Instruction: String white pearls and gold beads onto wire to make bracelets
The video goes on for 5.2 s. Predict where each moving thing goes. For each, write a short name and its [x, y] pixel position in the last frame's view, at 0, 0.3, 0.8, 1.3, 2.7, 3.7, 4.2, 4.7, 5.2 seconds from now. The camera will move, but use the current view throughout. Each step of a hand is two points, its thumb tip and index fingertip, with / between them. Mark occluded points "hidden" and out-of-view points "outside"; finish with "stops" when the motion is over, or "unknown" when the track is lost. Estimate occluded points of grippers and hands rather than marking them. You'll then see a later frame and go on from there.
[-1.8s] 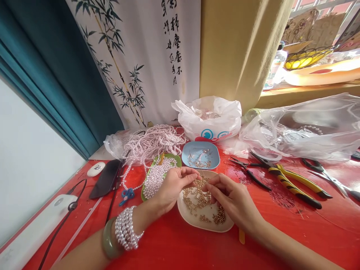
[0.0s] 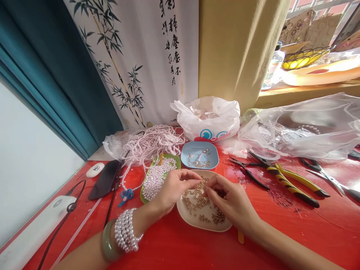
thin beading wire: [203, 181] [203, 181] [202, 180] [203, 180] [203, 183] [202, 180] [203, 192] [195, 191] [211, 178]
left hand: [202, 181]/[200, 179] [203, 182]/[200, 178] [171, 173]/[174, 173] [188, 176]/[187, 174] [201, 187]/[200, 183] [202, 183]/[202, 183] [200, 201]/[207, 202] [186, 165]/[186, 173] [199, 202]/[203, 197]
right hand: [208, 189]/[209, 195] [206, 186]/[207, 192] [211, 180]/[209, 179] [207, 186]/[208, 192] [208, 190]/[207, 197] [207, 185]/[206, 179] [207, 196]/[201, 197] [205, 196]/[197, 193] [220, 177]/[219, 181]

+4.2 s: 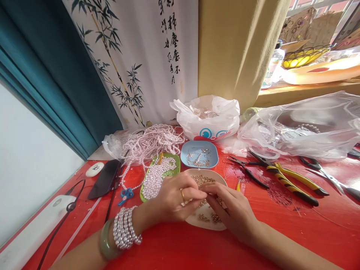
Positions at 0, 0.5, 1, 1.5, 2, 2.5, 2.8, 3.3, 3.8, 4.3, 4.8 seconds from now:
thin beading wire: [202, 191] [195, 190] [210, 177] [208, 176] [201, 182] stops
left hand: [199, 200]/[206, 201] [185, 164]/[186, 172] [199, 201]/[202, 196] [200, 195]/[202, 196] [198, 179]/[198, 181] [200, 180]/[198, 182] [200, 183]/[198, 182] [192, 183]/[194, 185] [163, 169]/[166, 171] unknown
right hand: [207, 195]/[201, 196] [204, 195]/[197, 192] [220, 176]/[219, 180] [211, 176]/[212, 179] [204, 186]/[204, 193] [202, 186]/[203, 193] [202, 185]/[201, 190] [203, 185]/[201, 183] [206, 185]/[202, 185] stops

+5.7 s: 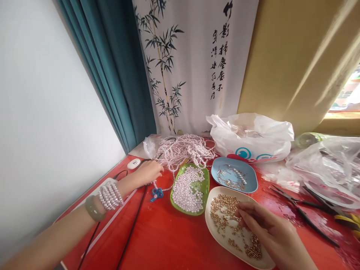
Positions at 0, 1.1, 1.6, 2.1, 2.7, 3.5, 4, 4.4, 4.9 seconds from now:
left hand: [162, 173]/[164, 175] [150, 180]/[151, 181] [150, 178]/[152, 183] [153, 183]/[153, 187] [152, 181]/[154, 184] [157, 179]/[160, 181] [157, 176]/[159, 178] [161, 170]/[164, 173] [181, 172]/[184, 174]

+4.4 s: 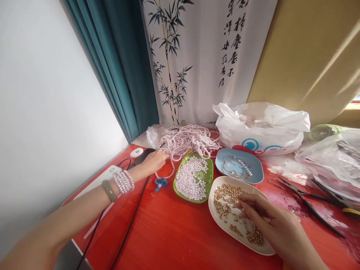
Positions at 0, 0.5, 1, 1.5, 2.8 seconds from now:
green tray of pearls: [193, 177] [193, 177] [193, 178] [185, 195] [190, 211]
thin beading wire: [237, 197] [238, 198] [239, 198] [238, 198] [254, 202]
left hand: [164, 160]/[167, 162] [184, 161]/[188, 164] [182, 175]/[184, 174] [170, 186]/[175, 188] outside/[177, 261]
right hand: [243, 205]/[238, 203] [243, 205]/[238, 202] [244, 204]/[237, 203] [243, 204]/[237, 202] [258, 208]/[254, 203]

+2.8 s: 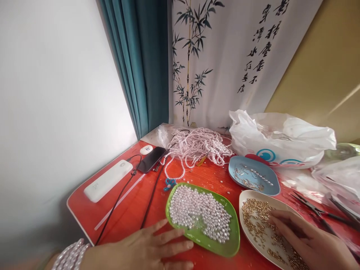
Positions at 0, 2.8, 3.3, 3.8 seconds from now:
bundle of pearl strands: [197, 146] [197, 146] [202, 141] [197, 136]
left hand: outside/[193, 268] [211, 208]/[213, 211] [210, 157]/[218, 159] [193, 142]/[203, 142]

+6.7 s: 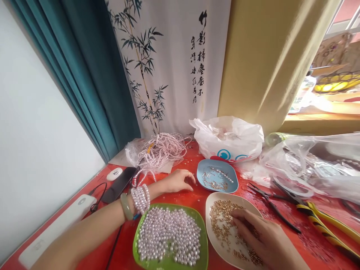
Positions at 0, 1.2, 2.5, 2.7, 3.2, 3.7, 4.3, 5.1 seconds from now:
left hand: [192, 191]/[195, 186] [195, 185]/[197, 184] [194, 174]/[195, 176] [197, 189]/[196, 188] [196, 203]/[198, 204] [201, 204]/[199, 202] [187, 164]/[189, 161] [192, 161]/[193, 161]

